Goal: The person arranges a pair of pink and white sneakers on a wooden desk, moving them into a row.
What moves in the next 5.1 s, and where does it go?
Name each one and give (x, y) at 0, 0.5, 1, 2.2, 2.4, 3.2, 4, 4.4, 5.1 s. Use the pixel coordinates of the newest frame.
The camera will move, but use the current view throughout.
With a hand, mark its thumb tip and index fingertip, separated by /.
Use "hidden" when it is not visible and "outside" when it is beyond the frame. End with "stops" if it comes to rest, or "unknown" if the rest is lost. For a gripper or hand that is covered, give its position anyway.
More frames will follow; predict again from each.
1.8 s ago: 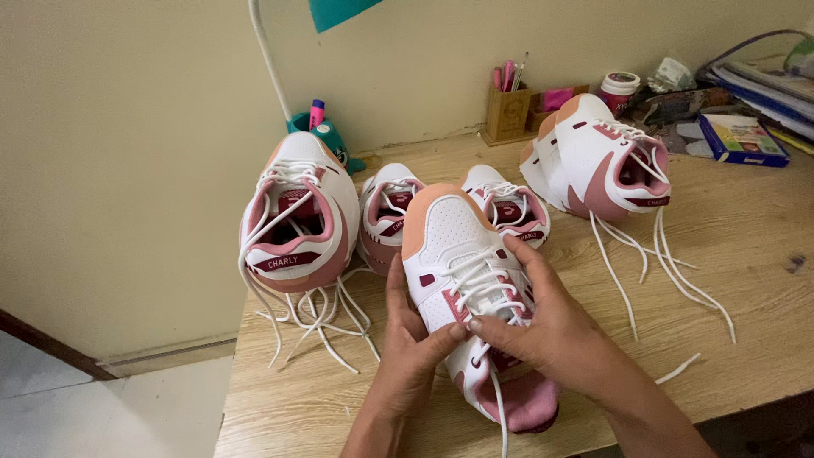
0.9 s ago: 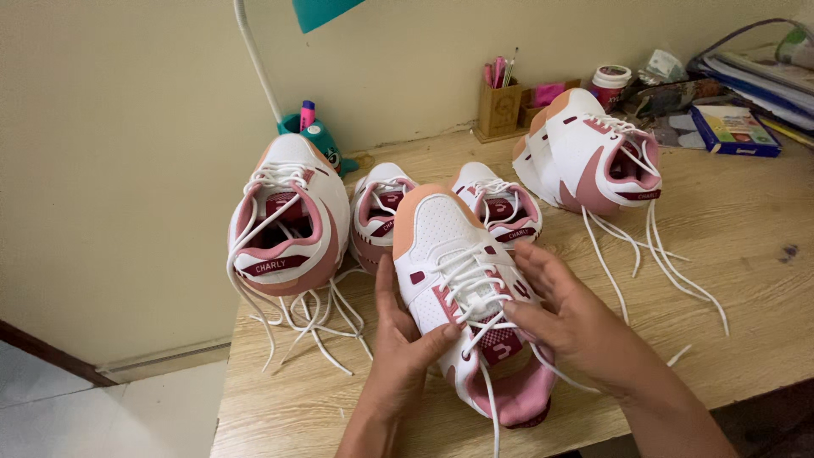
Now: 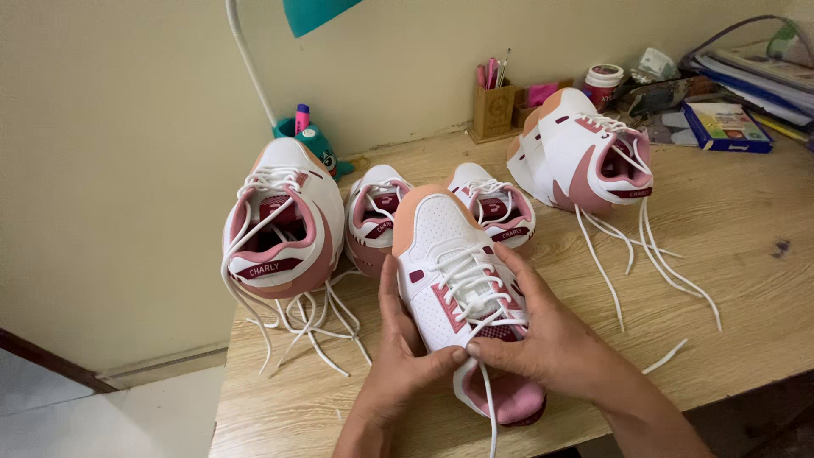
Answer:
pink and white sneaker: (463, 299) (466, 301) (483, 292) (492, 193) stops
pink and white sneaker: (593, 148) (593, 148) (593, 148) (593, 148) (593, 148) (605, 110) (449, 323) stops
left hand: (457, 352)/(388, 257) (459, 350)/(391, 258) (463, 333)/(398, 253) (509, 274)/(463, 223) (516, 293)/(473, 226) (436, 289)/(442, 272) (410, 323)/(414, 297) (410, 325)/(411, 296) (405, 322)/(409, 293)
right hand: (472, 348)/(494, 247) (515, 336)/(506, 258) (533, 308)/(530, 240) (516, 180)/(514, 165) (633, 126)/(630, 103) (673, 148)/(679, 112) (508, 283)/(499, 240) (458, 271)/(455, 231) (470, 275)/(462, 237)

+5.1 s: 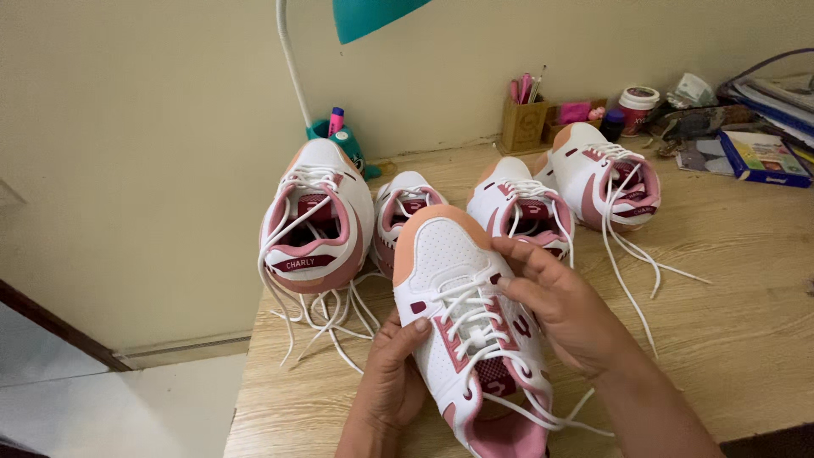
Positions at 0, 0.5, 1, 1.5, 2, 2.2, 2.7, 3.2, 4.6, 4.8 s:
left hand: (430, 324)/(434, 296) (435, 325)/(435, 294) (451, 337)/(435, 291) (457, 346)/(437, 298) (456, 343)/(434, 293) (459, 339)/(429, 281) (465, 352)/(436, 288) (462, 356)/(434, 288) (470, 354)/(426, 282) (472, 356)/(425, 282)
right hand: (499, 283)/(491, 244) (467, 305)/(492, 233) (481, 296)/(493, 233) (497, 301)/(494, 242) (470, 333)/(498, 242) (468, 333)/(502, 241) (514, 320)/(517, 246) (500, 332)/(514, 254) (506, 351)/(523, 265) (483, 380)/(518, 269)

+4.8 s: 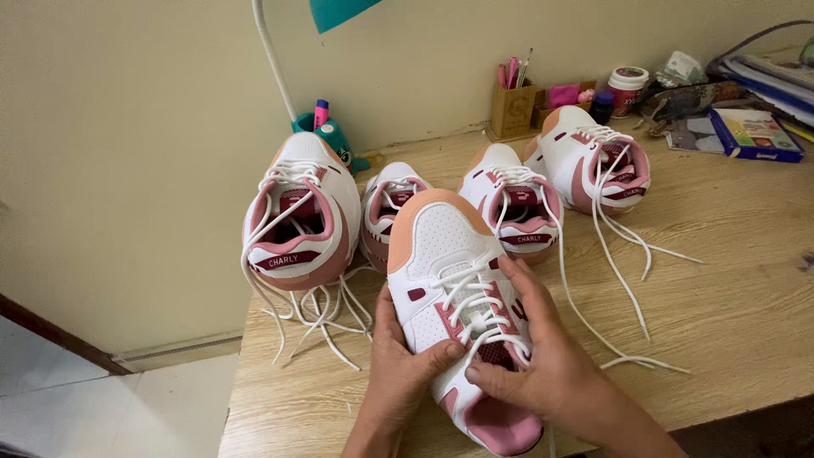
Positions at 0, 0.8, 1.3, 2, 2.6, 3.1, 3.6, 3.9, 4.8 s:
pink and white sneaker: (463, 316) (525, 178) (514, 196) stops
pink and white sneaker: (593, 159) (593, 159) (593, 159) (647, 95) (452, 315) (454, 331) stops
left hand: (458, 348)/(411, 274) (473, 264)/(450, 234) (491, 297)/(470, 261) (489, 295)/(473, 263) (420, 337)/(421, 298) (427, 348)/(428, 314) (408, 344)/(415, 307) (415, 347)/(421, 308) (425, 354)/(428, 317)
right hand: (471, 372)/(504, 258) (557, 153)/(548, 152) (626, 126)/(629, 109) (722, 132)/(728, 102) (559, 365)/(540, 324) (486, 284)/(478, 251) (499, 282)/(482, 251) (486, 286)/(477, 248) (430, 341)/(470, 244)

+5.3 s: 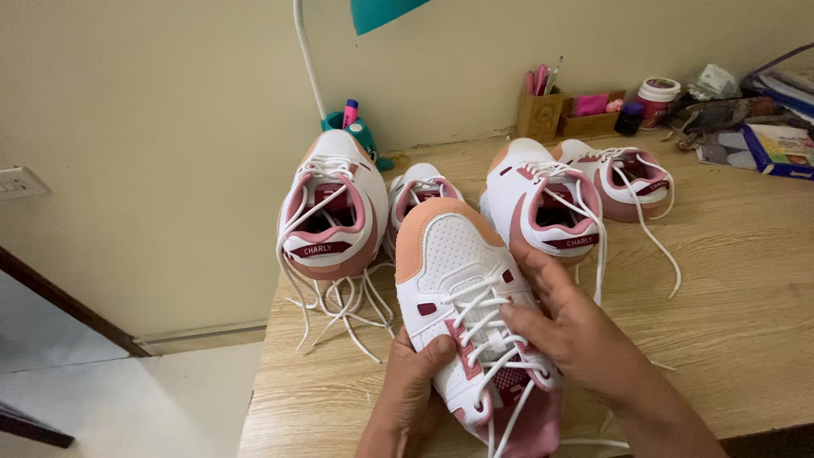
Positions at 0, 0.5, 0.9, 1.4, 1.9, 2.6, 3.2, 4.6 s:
pink and white sneaker: (474, 323) (475, 320) (478, 319) (477, 308) (475, 310) (469, 301) (465, 292) (686, 56)
left hand: (452, 343)/(452, 309) (456, 338)/(443, 307) (459, 347)/(443, 302) (457, 335)/(448, 293) (454, 334)/(445, 293) (453, 329)/(442, 291) (442, 314)/(435, 278) (483, 283)/(464, 232)
right hand: (504, 312)/(507, 243) (470, 341)/(506, 246) (510, 311)/(521, 240) (495, 325)/(511, 238) (494, 331)/(513, 241) (488, 362)/(522, 262) (520, 341)/(514, 264) (750, 40)/(731, 44)

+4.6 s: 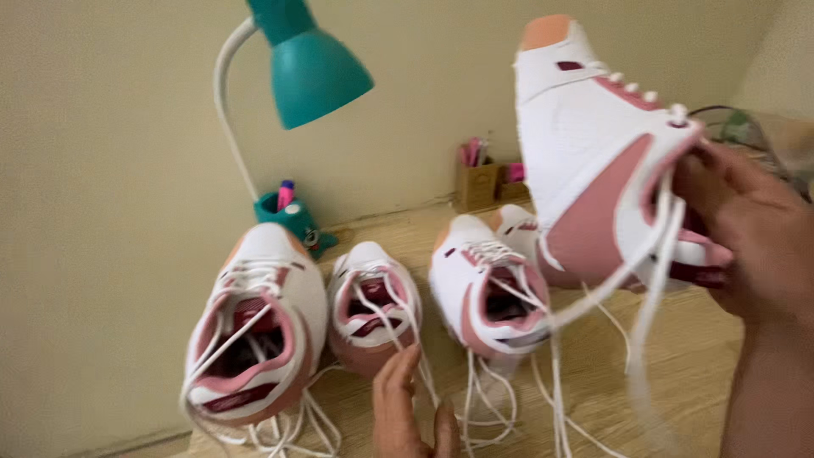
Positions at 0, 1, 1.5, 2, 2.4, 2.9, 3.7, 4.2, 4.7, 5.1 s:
pink and white sneaker: (610, 165) (493, 283) (500, 285) stops
pink and white sneaker: (520, 233) (520, 233) (565, 240) (679, 221) (567, 431) outside outside outside outside outside
left hand: (440, 405)/(413, 347) (498, 368)/(454, 315) (438, 426)/(426, 375) (504, 451)/(502, 420) outside/(455, 429) outside/(354, 442) outside/(358, 439) outside/(347, 434) outside/(364, 433) outside/(367, 426)
right hand: (668, 160)/(650, 158) (521, 268)/(516, 264) (587, 231)/(609, 216) (705, 244)/(703, 225) outside/(706, 446) outside/(505, 402) (455, 430)/(447, 369) (484, 428)/(457, 373) (461, 433)/(453, 359) outside/(472, 346)

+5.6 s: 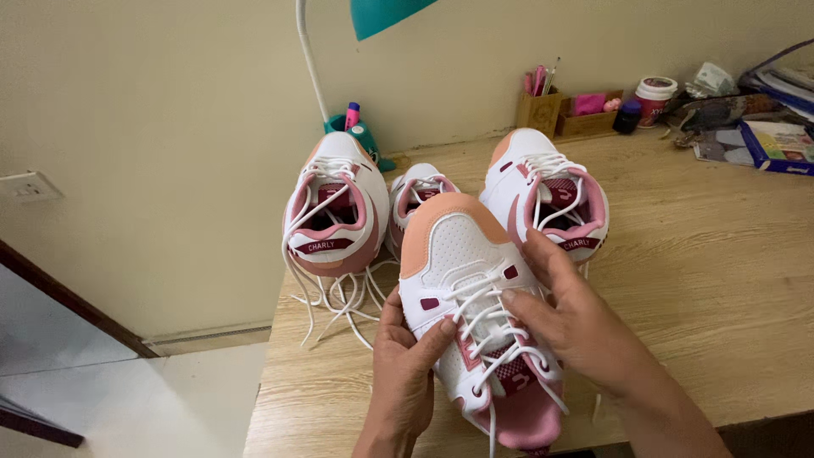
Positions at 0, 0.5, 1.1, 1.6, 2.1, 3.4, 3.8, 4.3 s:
left hand: (454, 323)/(421, 280) (461, 329)/(419, 275) (463, 328)/(411, 274) (469, 338)/(421, 284) (473, 339)/(427, 283) (480, 351)/(420, 285) (486, 351)/(424, 283) (486, 349)/(423, 283)
right hand: (505, 293)/(515, 227) (514, 294)/(512, 240) (478, 328)/(524, 237) (524, 308)/(535, 239) (525, 318)/(533, 246) (539, 338)/(549, 268) (515, 361)/(545, 272) (493, 391)/(534, 280)

